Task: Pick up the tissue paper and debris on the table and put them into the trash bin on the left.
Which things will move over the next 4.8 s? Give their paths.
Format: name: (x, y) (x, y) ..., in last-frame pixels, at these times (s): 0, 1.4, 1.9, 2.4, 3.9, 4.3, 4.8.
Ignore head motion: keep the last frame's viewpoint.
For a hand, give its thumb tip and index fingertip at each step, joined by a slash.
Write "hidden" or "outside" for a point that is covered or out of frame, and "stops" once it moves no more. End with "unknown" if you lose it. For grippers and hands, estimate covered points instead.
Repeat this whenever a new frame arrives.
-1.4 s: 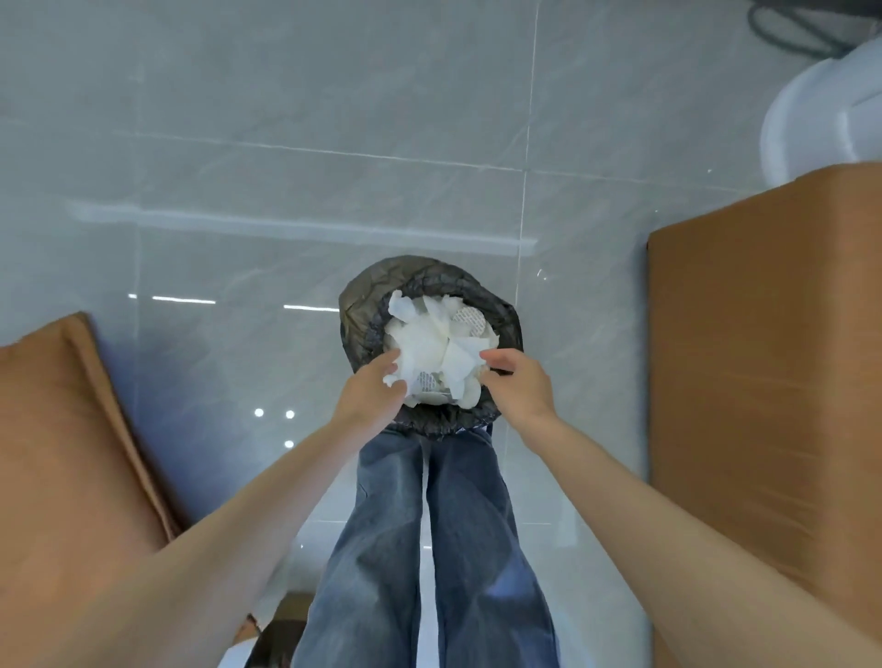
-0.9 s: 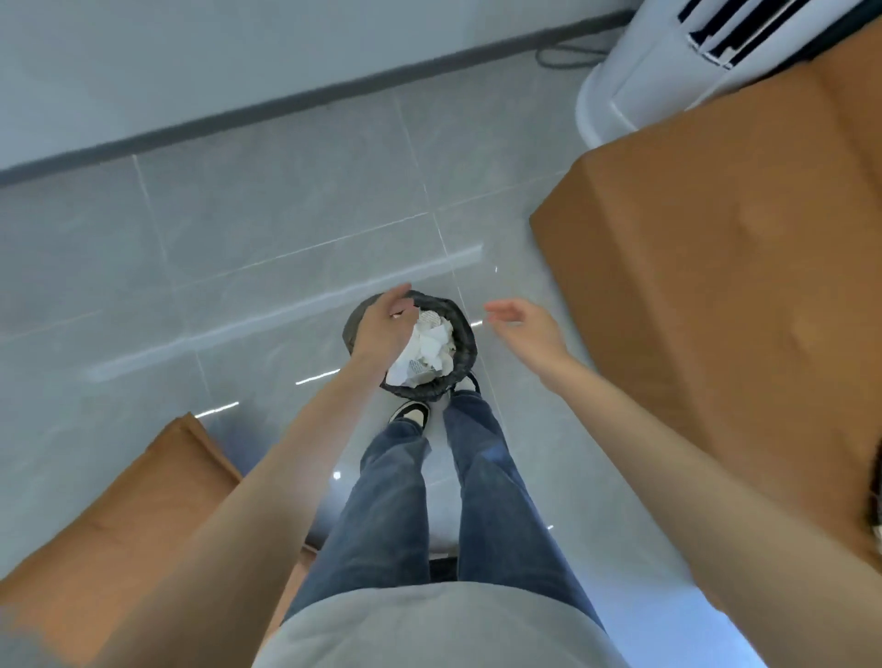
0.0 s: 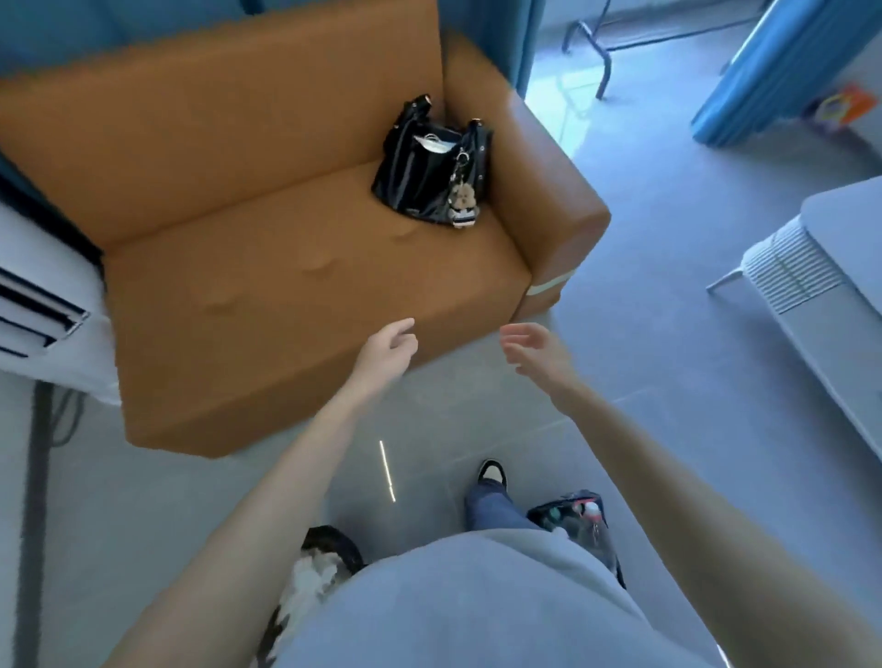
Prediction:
left hand: (413, 339)/(415, 321) outside outside outside outside outside outside
right hand: (507, 349)/(498, 334) outside outside outside outside outside outside

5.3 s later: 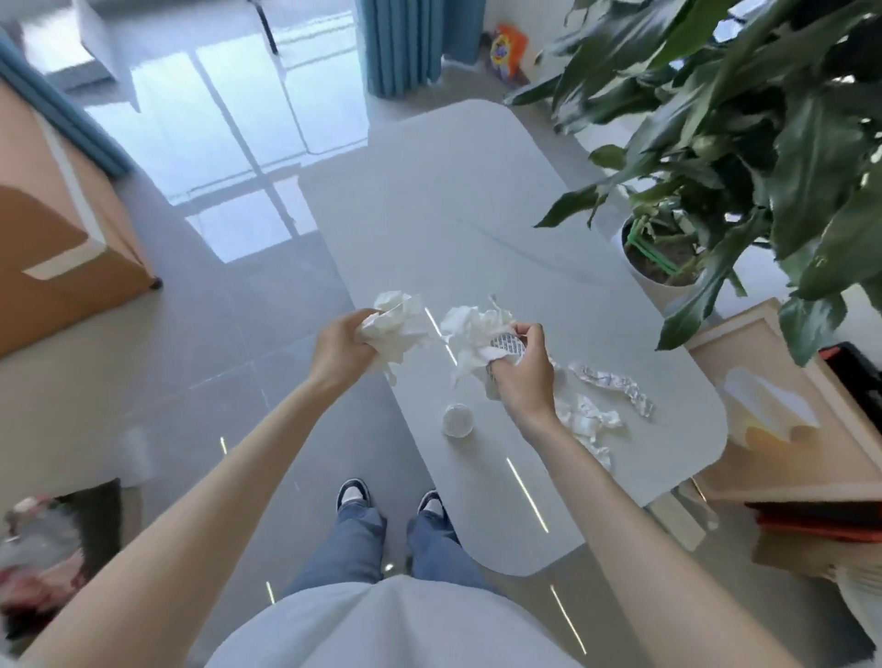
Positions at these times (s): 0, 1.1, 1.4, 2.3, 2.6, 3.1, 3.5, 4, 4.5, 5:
bunch of crumpled white tissues: (393, 328) outside outside outside outside outside outside outside outside outside
bunch of tissues with patterned piece: (482, 339) outside outside outside outside outside outside outside outside outside
left hand: (385, 343)/(398, 327) outside outside outside outside outside outside outside outside outside
right hand: (495, 352)/(507, 332) outside outside outside outside outside outside outside outside outside

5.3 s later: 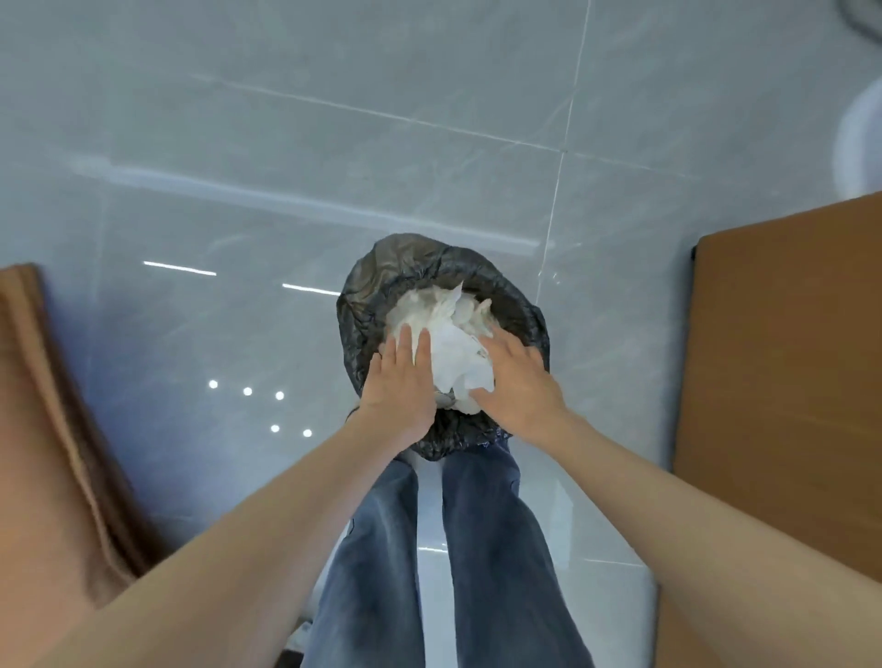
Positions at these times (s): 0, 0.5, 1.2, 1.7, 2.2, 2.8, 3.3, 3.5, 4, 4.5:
left hand: (423, 389)/(420, 322) (564, 471)/(527, 327) unknown
right hand: (474, 386)/(480, 329) (769, 490)/(709, 399) unknown

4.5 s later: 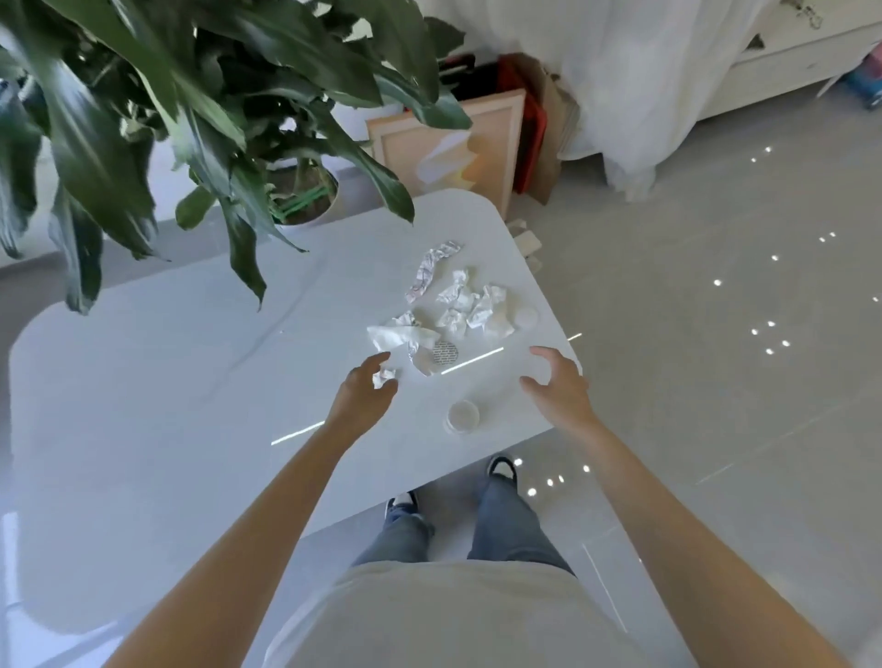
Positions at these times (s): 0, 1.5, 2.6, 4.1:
bunch of white tissues and paper scraps: (407, 340) (399, 338) (415, 346) (418, 390)
wad of white tissues: (481, 311) (460, 317) (476, 336) (470, 338)
left hand: (391, 376)/(386, 349) (437, 366)/(417, 329) (463, 369)/(428, 322) (436, 390)/(418, 388)
right hand: (522, 378)/(528, 350) (471, 342)/(463, 320) (476, 365)/(468, 322) (476, 346)/(460, 338)

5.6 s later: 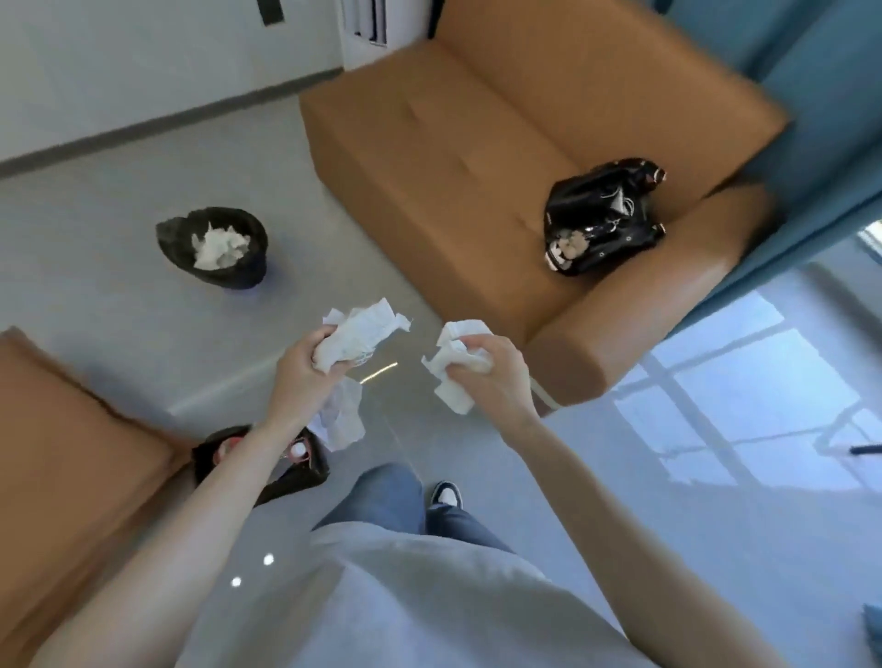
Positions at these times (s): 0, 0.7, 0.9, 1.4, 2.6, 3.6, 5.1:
bunch of white tissues and paper scraps: (353, 344) (175, 171) (141, 147) (111, 144) (189, 228) (99, 80) hidden
wad of white tissues: (459, 362) (247, 120) (203, 100) (150, 96) (202, 210) (116, 74) hidden
left hand: (354, 360)/(349, 335) (177, 186)/(171, 176) (143, 159)/(138, 153) (112, 142)/(108, 143) (198, 228)/(177, 222) (116, 42)/(126, 41) (559, 214)/(594, 227)
right hand: (448, 359)/(448, 344) (245, 135)/(251, 137) (211, 119)/(211, 115) (159, 111)/(157, 110) (213, 217)/(218, 212) (176, 58)/(175, 56) (514, 319)/(536, 323)

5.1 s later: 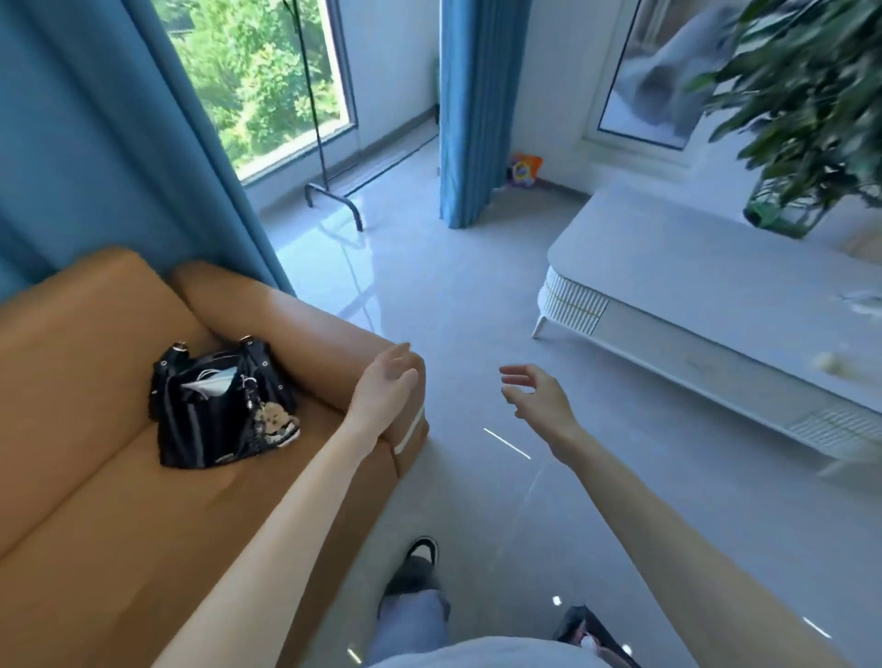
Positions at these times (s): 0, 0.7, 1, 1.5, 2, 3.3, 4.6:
small clear plastic cup: (831, 361) (831, 361) (831, 361) (831, 361) (831, 361) (834, 362) (851, 358)
crumpled printed paper strip with tissue scrap: (863, 300) (863, 300) (863, 300) (863, 300) (863, 300) (864, 299) outside
left hand: (411, 368)/(409, 341) (654, 290)/(667, 277) (783, 291)/(794, 282) outside outside (864, 355)/(846, 336) outside/(858, 333)
right hand: (505, 388)/(498, 371) (723, 372)/(730, 358) (849, 375)/(859, 359) outside outside (877, 321)/(863, 308) outside

